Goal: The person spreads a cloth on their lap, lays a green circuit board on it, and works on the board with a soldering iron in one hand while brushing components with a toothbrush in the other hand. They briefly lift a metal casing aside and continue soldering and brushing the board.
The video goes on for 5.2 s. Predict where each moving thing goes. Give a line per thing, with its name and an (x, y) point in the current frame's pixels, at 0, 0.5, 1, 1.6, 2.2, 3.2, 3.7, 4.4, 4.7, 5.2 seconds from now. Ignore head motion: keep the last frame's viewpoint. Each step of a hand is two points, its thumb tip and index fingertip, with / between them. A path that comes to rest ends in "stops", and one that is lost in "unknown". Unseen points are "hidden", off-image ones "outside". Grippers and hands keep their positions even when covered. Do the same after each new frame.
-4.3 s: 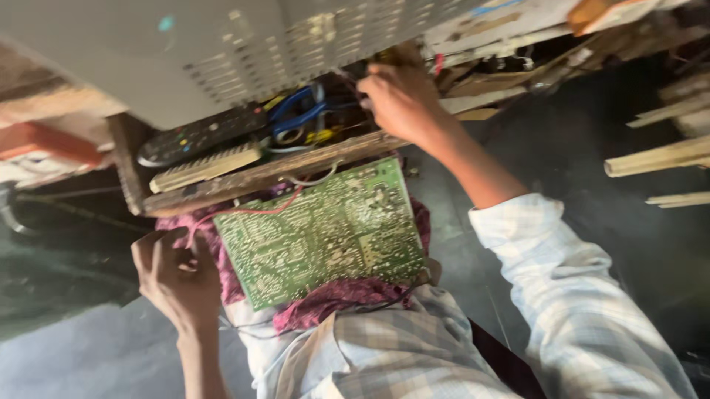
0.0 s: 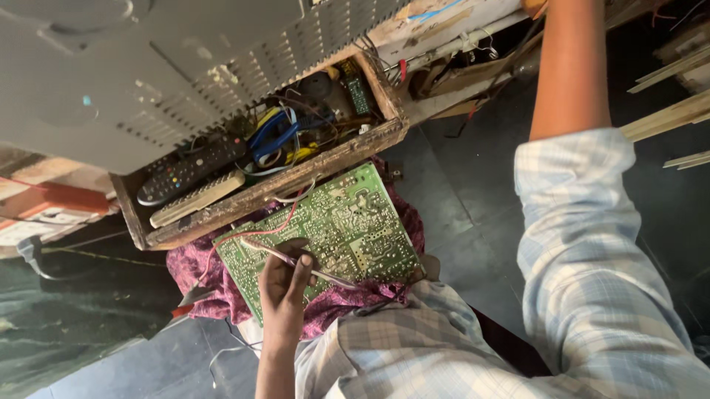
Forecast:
pink and white toothbrush: (296, 263) (299, 265) (300, 269) (301, 269) (325, 271) stops
black-handled soldering iron: hidden hidden (521, 115) (426, 203) (421, 210) (434, 200) (419, 204) (422, 206) (414, 215) (415, 214)
left hand: (308, 260)/(307, 245) (311, 266)/(308, 246) (315, 275)/(313, 261) (314, 276)/(310, 263) (335, 283)/(322, 271) (333, 282)/(321, 270) (330, 283)/(319, 269) stops

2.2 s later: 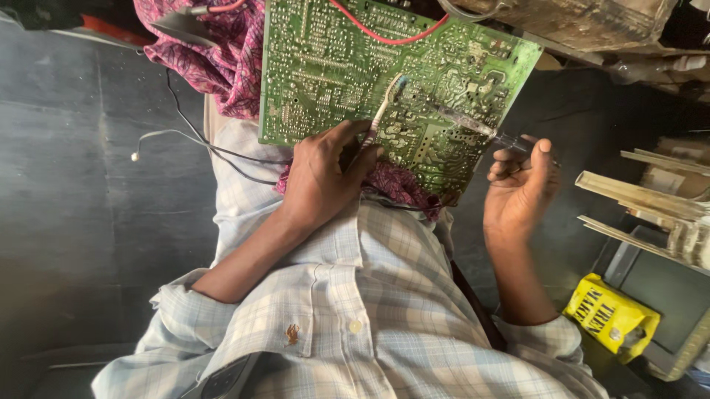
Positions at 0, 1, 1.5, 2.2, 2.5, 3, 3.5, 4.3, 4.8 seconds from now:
pink and white toothbrush: (374, 130) (373, 126) (372, 124) (373, 126) (373, 125) (374, 125) (375, 102) stops
black-handled soldering iron: (498, 136) (509, 135) (502, 129) (497, 132) (493, 137) (493, 137) (492, 140) (488, 140) (482, 140)
left hand: (379, 151)/(368, 126) (377, 149)/(367, 125) (374, 148)/(367, 122) (375, 148)/(368, 122) (375, 148)/(368, 122) (374, 143)/(372, 117) (368, 116)/(368, 93) (368, 115)/(365, 102) (369, 116)/(369, 108)
right hand: (548, 147)/(531, 142) (554, 138)/(535, 141) (545, 149)/(536, 138) (541, 148)/(525, 151) (537, 160)/(527, 159) (535, 158)/(522, 157) (532, 160)/(519, 158) (529, 158)/(513, 158) (523, 157)/(505, 157)

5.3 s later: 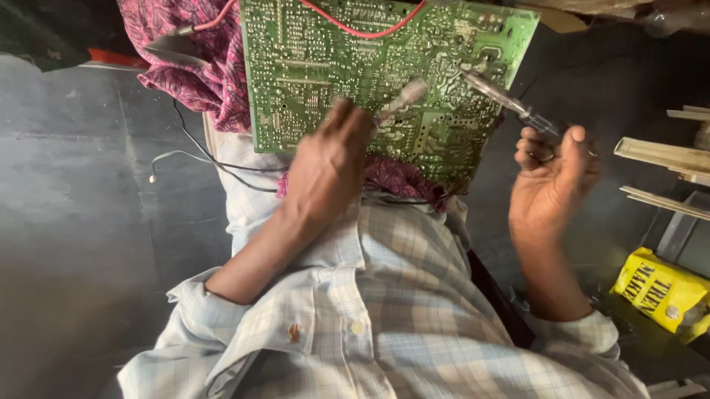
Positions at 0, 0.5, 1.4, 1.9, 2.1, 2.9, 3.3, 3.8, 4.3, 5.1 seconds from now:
pink and white toothbrush: (374, 121) (320, 115) (338, 116) (362, 96) (367, 120) (317, 97) (337, 111) (338, 110) (341, 111) (354, 86)
black-handled soldering iron: (529, 115) (489, 135) (480, 133) (478, 134) (542, 128) (497, 113) (498, 115) (494, 123) (492, 124) (572, 115)
left hand: (361, 134)/(364, 123) (312, 125)/(306, 127) (332, 125)/(326, 125) (357, 116)/(357, 106) (356, 148)/(368, 137) (310, 110)/(304, 110) (329, 124)/(324, 122) (330, 123)/(325, 119) (335, 122)/(330, 120) (347, 129)/(367, 109)
right hand: (579, 132)/(561, 135) (522, 160)/(528, 144) (509, 161)/(521, 140) (503, 160)/(518, 138) (577, 160)/(596, 138) (545, 125)/(533, 119) (544, 125)/(530, 122) (540, 135)/(532, 137) (538, 136)/(530, 141) (618, 133)/(601, 134)

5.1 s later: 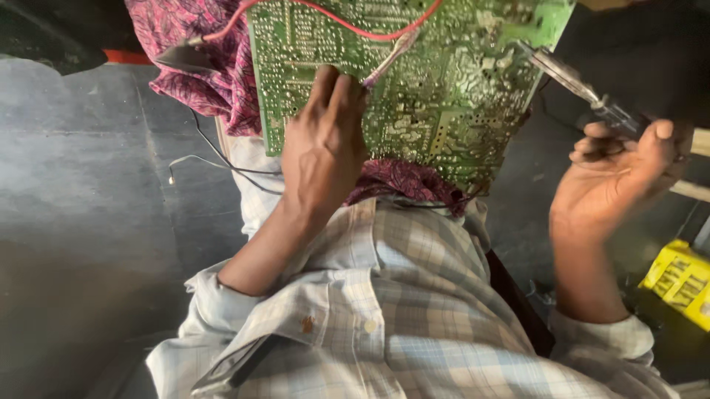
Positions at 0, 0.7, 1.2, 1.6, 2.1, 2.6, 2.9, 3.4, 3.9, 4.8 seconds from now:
pink and white toothbrush: (367, 82) (347, 119) (352, 117) (371, 103) (393, 117) (370, 135) (350, 126) (368, 111) (400, 122) (346, 132)
black-handled soldering iron: (605, 107) (520, 121) (507, 127) (508, 124) (602, 108) (530, 120) (513, 121) (509, 124) (578, 123) (526, 122)
left hand: (360, 127)/(381, 106) (339, 131)/(333, 129) (343, 130)/(339, 126) (361, 113)/(356, 112) (381, 157)/(388, 119) (362, 143)/(360, 135) (341, 137)/(338, 131) (362, 122)/(356, 119) (377, 135)/(388, 115) (339, 144)/(336, 137)
right hand: (658, 128)/(638, 128) (564, 144)/(567, 132) (535, 159)/(556, 135) (541, 158)/(560, 135) (657, 144)/(682, 123) (573, 147)/(585, 128) (549, 150)/(560, 132) (540, 153)/(556, 134) (612, 161)/(635, 135) (570, 140)/(573, 127)

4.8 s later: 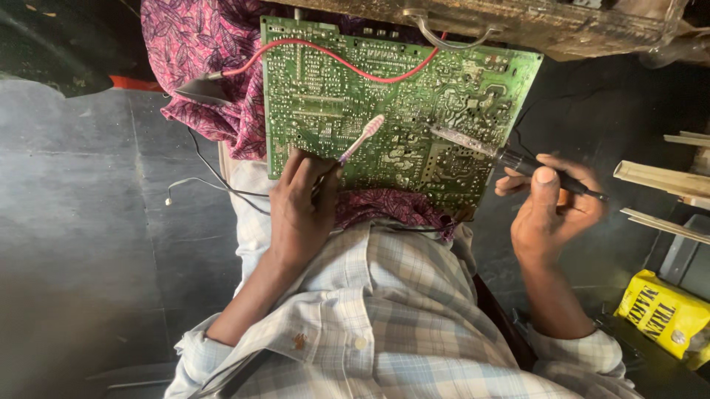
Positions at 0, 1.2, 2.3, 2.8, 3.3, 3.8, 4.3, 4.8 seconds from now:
pink and white toothbrush: (342, 161) (347, 163) (353, 153) (354, 152) (361, 147) (366, 143) (366, 141) (365, 133)
black-handled soldering iron: (505, 156) (477, 171) (477, 169) (483, 164) (476, 170) (470, 176) stops
left hand: (335, 172)/(332, 166) (340, 171)/(337, 165) (344, 164)/(342, 157) (346, 162)/(342, 156) (353, 158)/(351, 151) (358, 153)/(353, 148) (358, 153)/(353, 148) (359, 145)/(355, 140)
right hand: (544, 173)/(545, 162) (494, 201)/(515, 182) (499, 197)/(516, 179) (511, 193)/(525, 171) (495, 200)/(513, 179) (483, 206)/(509, 188) stops

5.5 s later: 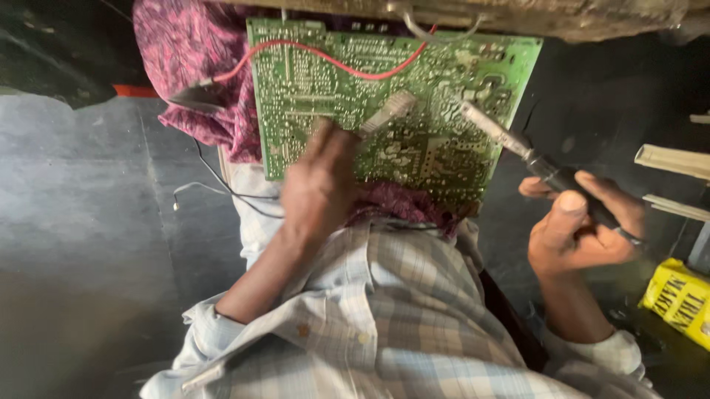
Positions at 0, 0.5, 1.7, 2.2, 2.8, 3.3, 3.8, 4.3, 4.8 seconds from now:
pink and white toothbrush: (362, 132) (315, 131) (325, 122) (330, 131) (346, 136) stops
black-handled soldering iron: (532, 158) (639, 106) outside outside (619, 146) (496, 157) (494, 155) (486, 162) (483, 166)
left hand: (351, 171)/(368, 151) (309, 141)/(306, 142) (320, 135)/(312, 132) (323, 142)/(316, 142) (338, 149)/(333, 144) stops
right hand: (574, 197)/(600, 173) (692, 133)/(673, 136) outside unknown

